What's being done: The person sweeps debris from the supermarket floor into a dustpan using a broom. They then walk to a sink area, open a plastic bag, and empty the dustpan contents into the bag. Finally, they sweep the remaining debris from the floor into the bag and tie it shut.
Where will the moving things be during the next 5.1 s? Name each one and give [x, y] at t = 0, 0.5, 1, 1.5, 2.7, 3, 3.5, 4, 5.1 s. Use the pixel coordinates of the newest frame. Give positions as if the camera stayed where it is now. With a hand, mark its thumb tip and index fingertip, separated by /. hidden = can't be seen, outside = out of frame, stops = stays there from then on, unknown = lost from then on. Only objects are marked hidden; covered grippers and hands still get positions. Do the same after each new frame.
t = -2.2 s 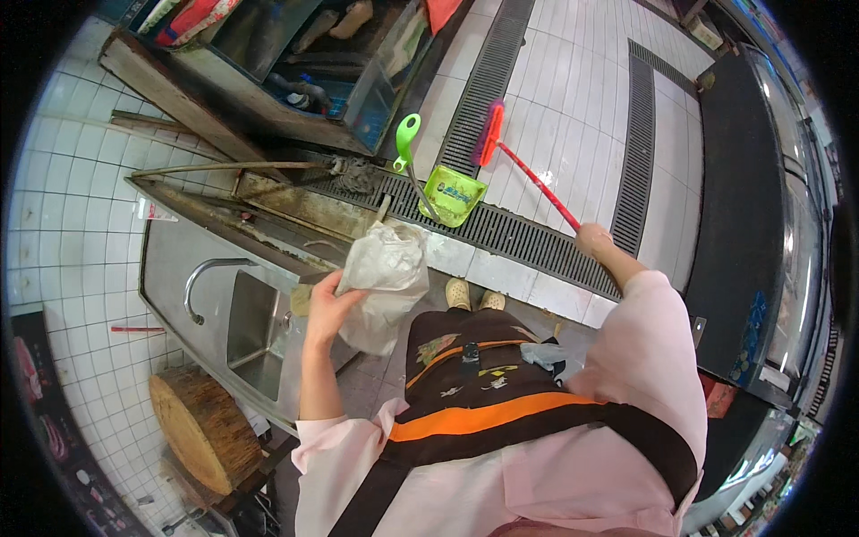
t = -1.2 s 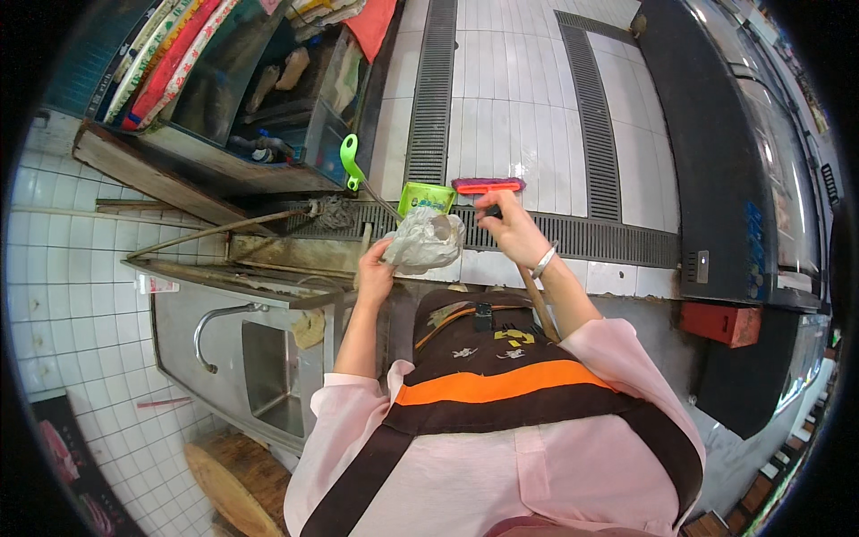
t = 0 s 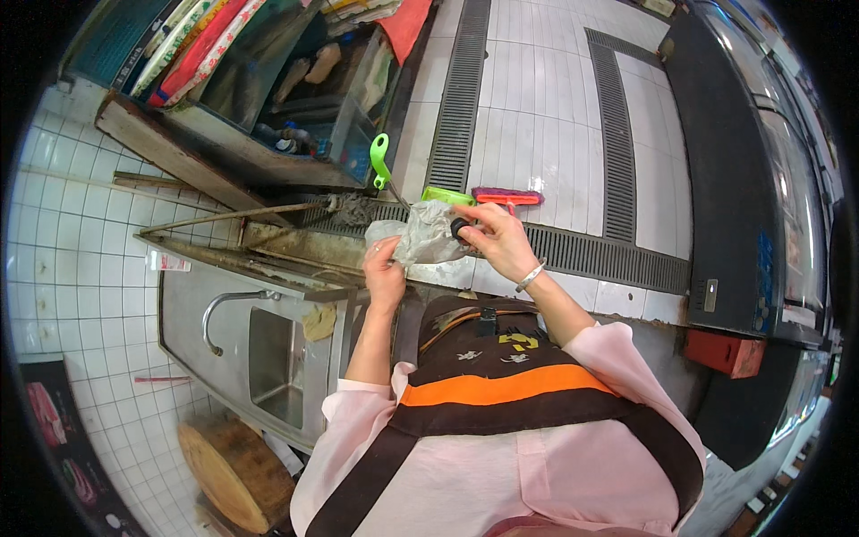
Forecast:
translucent white plastic bag: [424, 234] [426, 247] [420, 267] [416, 267] [447, 247] [415, 263] [407, 374] hidden hidden
red broom with wooden handle: [511, 208] [511, 208] [511, 208] [511, 208] [511, 208] [518, 231] [512, 201] [485, 194] [552, 245]
green long-handled dustpan: [444, 196] [444, 196] [444, 196] [444, 196] [444, 196] [444, 196] [444, 196] [444, 196] [427, 186]
left hand: [397, 261]/[404, 239] [397, 263]/[407, 247] [399, 264]/[406, 254] [397, 261]/[405, 252] [423, 266]/[426, 251] [400, 289]/[394, 276] [415, 390]/[401, 389] [412, 373]/[415, 376] [481, 222]/[491, 212]
right hand: [465, 233]/[459, 214] [459, 254]/[458, 229] [463, 272]/[450, 253] [458, 269]/[444, 249] [465, 212]/[488, 228] [524, 244]/[550, 240] [542, 235]/[544, 234] [517, 223]/[517, 220] [574, 322]/[574, 318]

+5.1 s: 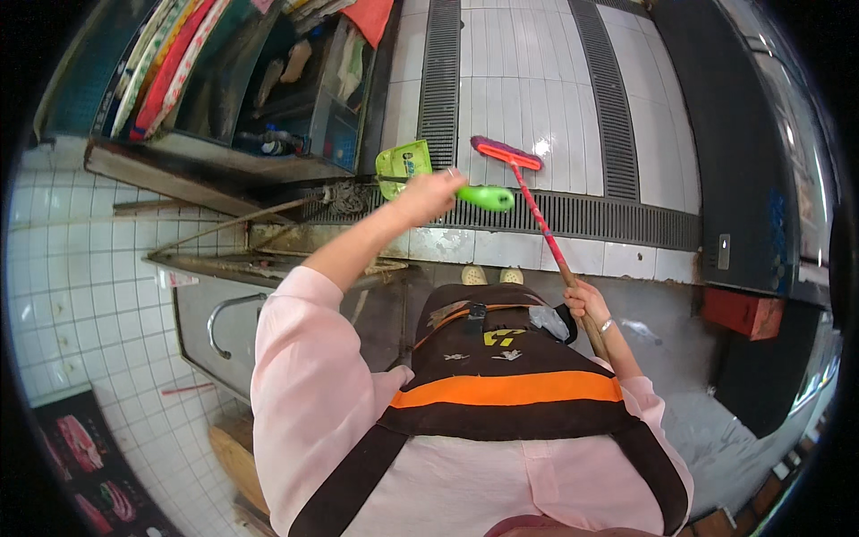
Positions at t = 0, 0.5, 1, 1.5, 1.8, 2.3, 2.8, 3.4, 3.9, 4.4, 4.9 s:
red broom with wooden handle: [536, 212] [558, 228] [563, 229] [562, 227] [558, 224] [550, 221] [545, 218] [540, 224] [528, 250] [595, 257] [689, 298]
green long-handled dustpan: [404, 168] [429, 151] [431, 150] [430, 148] [418, 118] [425, 127] [428, 127] [422, 131] [414, 156] [432, 175] [550, 163]
left hand: [451, 198]/[460, 187] [484, 264]/[489, 263] [471, 266]/[478, 253] [438, 253]/[428, 250] [427, 262]/[417, 252] [440, 261]/[428, 251] [450, 258]/[442, 249] [426, 246]/[418, 242] [365, 259]/[366, 259] [348, 261]/[349, 261] [456, 216]/[460, 205]
right hand: [569, 291]/[569, 286] [565, 311]/[566, 308] [562, 311]/[566, 309] [563, 310]/[565, 306] [567, 309]/[570, 306] [566, 308]/[570, 305] [567, 305]/[571, 301] [571, 330]/[566, 313] [564, 294]/[554, 284] [582, 274]/[571, 266] [678, 328]/[673, 308]

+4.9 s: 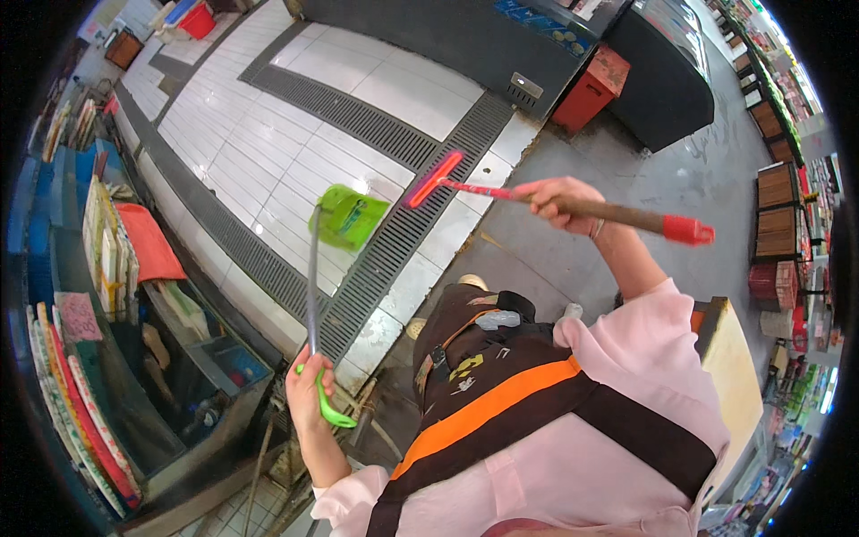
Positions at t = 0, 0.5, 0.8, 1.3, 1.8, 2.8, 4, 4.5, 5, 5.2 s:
red broom with wooden handle: [494, 193] [541, 81] [534, 54] [525, 40] [506, 24] [521, 24] [515, 38] stops
green long-handled dustpan: [348, 217] [436, 124] [457, 110] [459, 96] [457, 127] [479, 121] [465, 111] stops
left hand: [316, 355]/[314, 342] [465, 175]/[452, 169] [518, 157]/[496, 150] [564, 107]/[540, 101] [550, 41]/[547, 47] [550, 25]/[541, 26] [549, 19]/[534, 22] [553, 25]/[527, 20] [540, 32]/[520, 27] [541, 49]/[533, 47]
right hand: [537, 199]/[518, 193] [562, 51]/[559, 57] [546, 15]/[543, 21] [525, 1]/[531, 7] outside outside outside/[532, 7] [553, 13]/[547, 4] [554, 13]/[549, 8] [569, 26]/[562, 20]

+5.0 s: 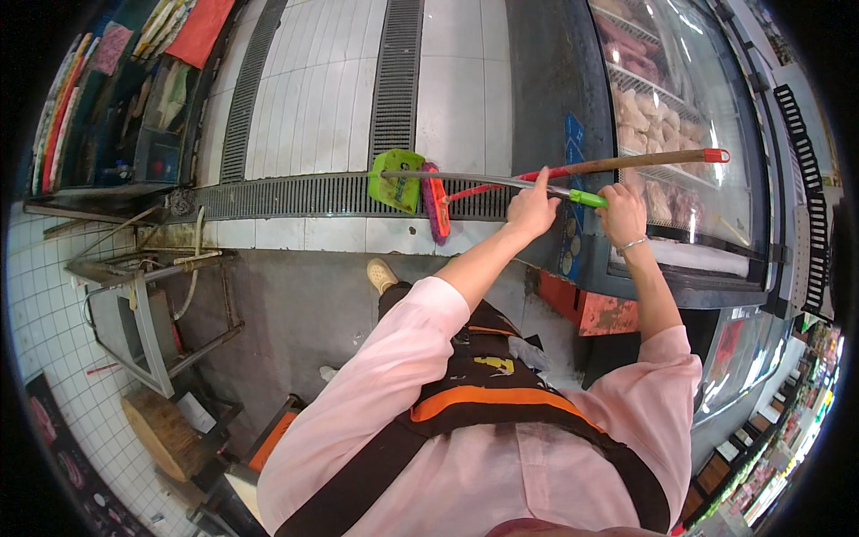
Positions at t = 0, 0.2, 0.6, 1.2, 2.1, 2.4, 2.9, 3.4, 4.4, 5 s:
green long-handled dustpan: [396, 180] [396, 181] [405, 185] [410, 181] [409, 186] stops
left hand: [556, 201]/[546, 170] [526, 216]/[522, 204] [532, 239]/[539, 232] [518, 275]/[527, 267] [384, 296]/[386, 285] [391, 301]/[391, 290] [353, 328]/[352, 327] [292, 390]/[309, 392] [101, 275]/[89, 275] [100, 287]/[94, 284]
right hand: [601, 207]/[603, 195] [584, 241]/[586, 225] [602, 275]/[601, 261] [578, 323]/[585, 308] [577, 314]/[583, 310] [577, 318]/[590, 315] [547, 311]/[545, 320] [290, 210]/[300, 219] [149, 214]/[153, 215] [156, 219]/[160, 208]

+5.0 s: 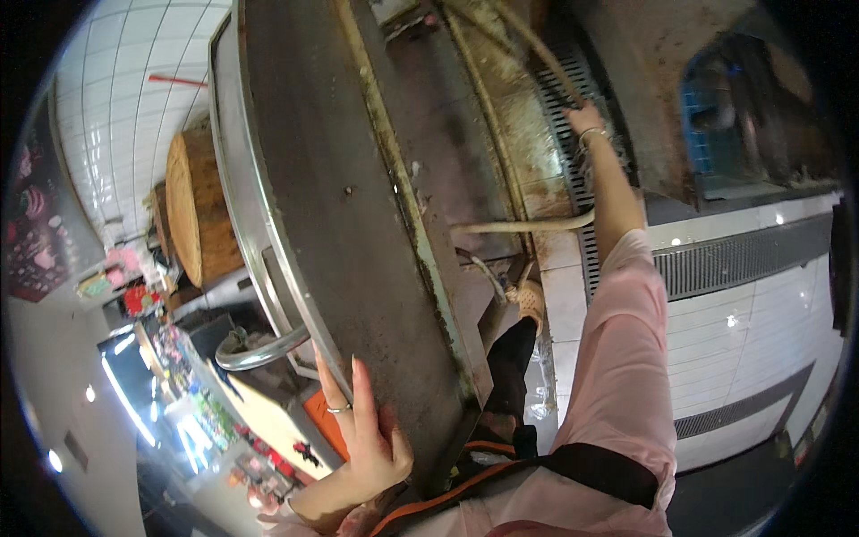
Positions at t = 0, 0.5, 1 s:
gray string mop with wooden handle: [548, 56] [556, 44] [576, 75]
left hand: [380, 414]/[352, 361] [387, 435]/[401, 396] [389, 402]/[415, 365]
right hand: [564, 111]/[584, 102] [555, 76]/[584, 58] [576, 114]/[591, 115]

